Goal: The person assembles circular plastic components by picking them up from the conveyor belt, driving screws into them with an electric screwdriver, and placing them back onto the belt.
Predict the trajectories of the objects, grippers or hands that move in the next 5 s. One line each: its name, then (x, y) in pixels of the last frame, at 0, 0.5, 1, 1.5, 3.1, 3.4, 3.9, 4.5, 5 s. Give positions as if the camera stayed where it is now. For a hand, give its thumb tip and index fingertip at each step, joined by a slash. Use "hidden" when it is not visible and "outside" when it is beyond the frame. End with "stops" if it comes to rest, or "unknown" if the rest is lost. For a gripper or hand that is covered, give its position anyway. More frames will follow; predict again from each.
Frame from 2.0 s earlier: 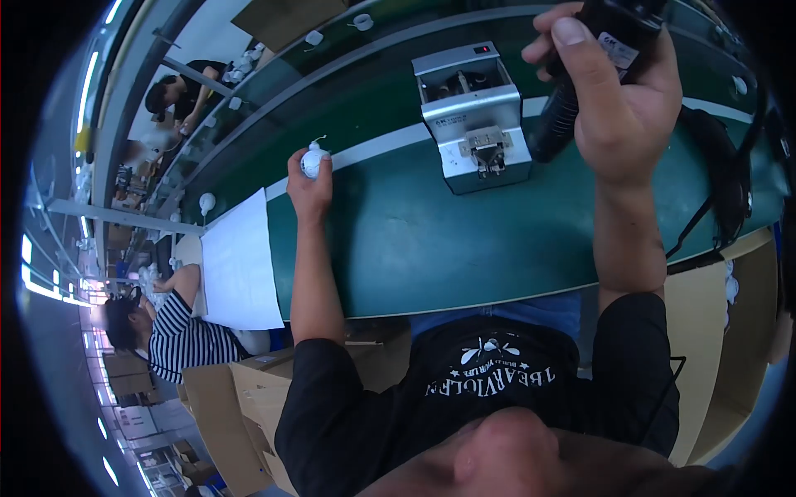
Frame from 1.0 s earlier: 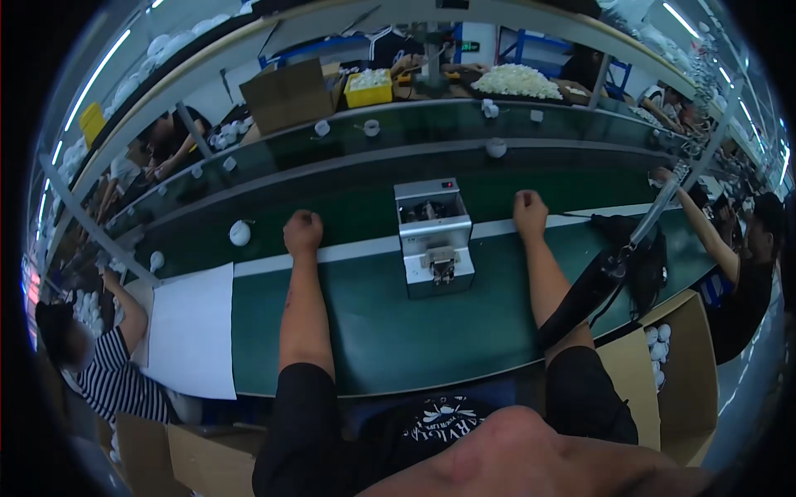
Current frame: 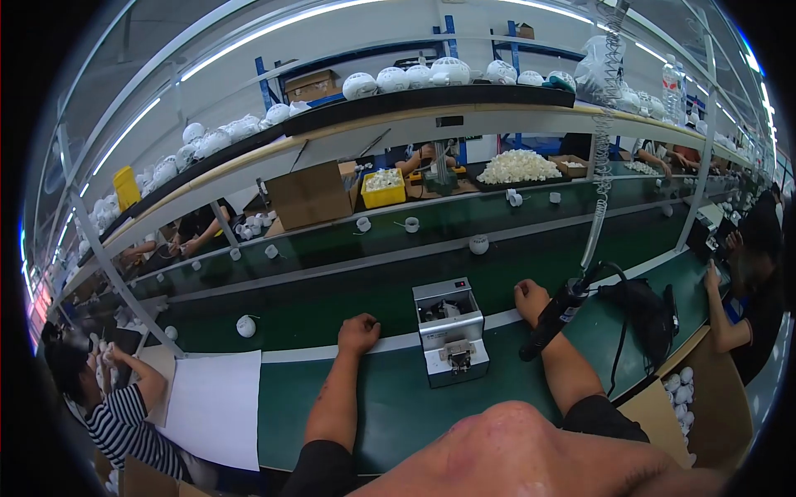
round white plastic component: (479, 245) (479, 245) (479, 245) (479, 245) (479, 245) (479, 245) (479, 245) (432, 272) (408, 285)
left hand: (376, 326)/(372, 323) (375, 328)/(371, 321) (375, 328)/(371, 321) (376, 330)/(371, 324) (377, 332)/(372, 326) (377, 332)/(372, 326) (376, 331)/(371, 326) (367, 282)/(368, 269) (343, 291)/(322, 278)

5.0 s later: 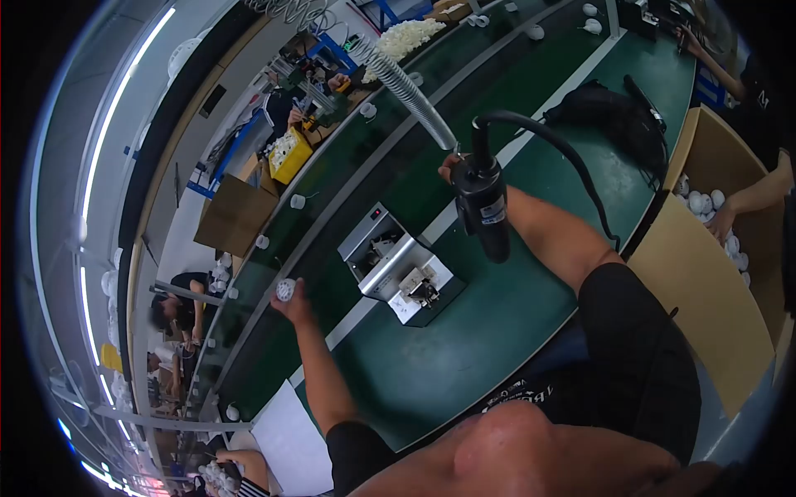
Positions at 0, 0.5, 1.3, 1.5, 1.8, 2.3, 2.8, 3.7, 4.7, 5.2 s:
black electric screwdriver: (483, 205) (483, 205) (378, 269) (392, 291) (388, 272) (402, 265) (378, 279) (387, 326) (389, 321) (378, 273)
round white plastic component: (286, 290) (401, 378) (439, 377) (433, 374) (424, 368) (396, 362) (402, 367) (409, 364) (413, 363) (413, 359)
left hand: (297, 282)/(275, 284) (423, 365)/(407, 332) (448, 362)/(430, 328) (448, 362)/(428, 326) (448, 364)/(429, 327) (451, 363)/(428, 324) (450, 363)/(428, 330) stops
right hand: (441, 170)/(444, 167) (475, 197)/(395, 255) (352, 309)/(337, 235) (367, 333)/(344, 236) (365, 328)/(352, 217) (368, 330)/(333, 243) (325, 312)/(310, 233) (333, 368)/(312, 280) (335, 356)/(316, 270) (322, 296)/(311, 238)

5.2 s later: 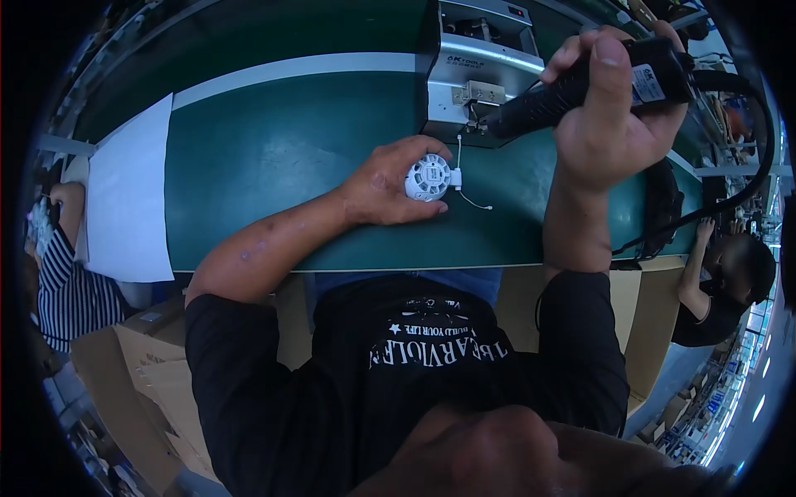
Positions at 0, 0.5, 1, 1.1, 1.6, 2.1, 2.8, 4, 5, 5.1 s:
black electric screwdriver: (585, 89) (559, 155) (554, 159) (556, 159) (550, 160) (649, 169) (750, 167) (719, 142) (677, 149) (671, 148)
round white plastic component: (428, 178) (428, 177) (428, 177) (428, 178) (429, 178) (412, 175) (747, 192) stops
round white plastic component: (634, 71) (634, 71) (634, 71) (634, 71) (634, 71) (634, 71) hidden (456, 231) (438, 181) (437, 179)
right hand: (616, 53)/(663, 31) (611, 159)/(654, 59) (614, 161)/(656, 65) (614, 159)/(658, 66) (604, 164)/(654, 66) (703, 151)/(727, 85) (745, 164)/(758, 161) (704, 89)/(733, 75) (634, 31)/outside unknown

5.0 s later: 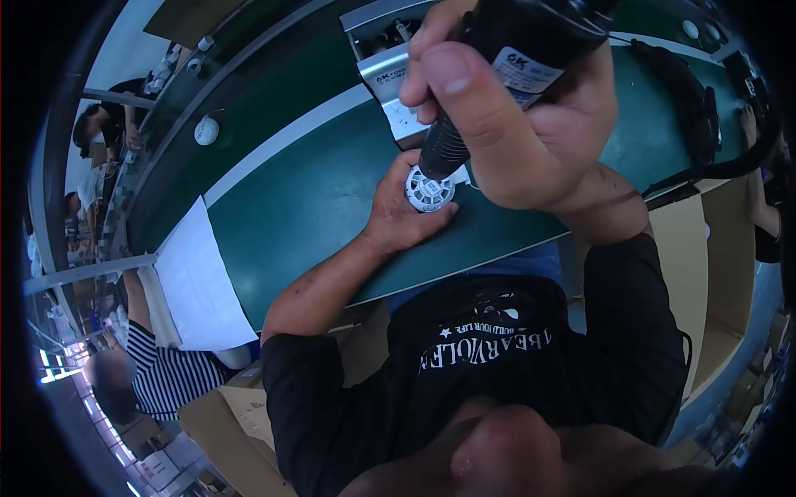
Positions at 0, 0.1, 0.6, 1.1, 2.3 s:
black electric screwdriver: (504, 68) (501, 73) (491, 74) (485, 74) (515, 83)
right hand: (236, 92)/outside (234, 81)/outside (250, 62)/outside (273, 29)/outside outside

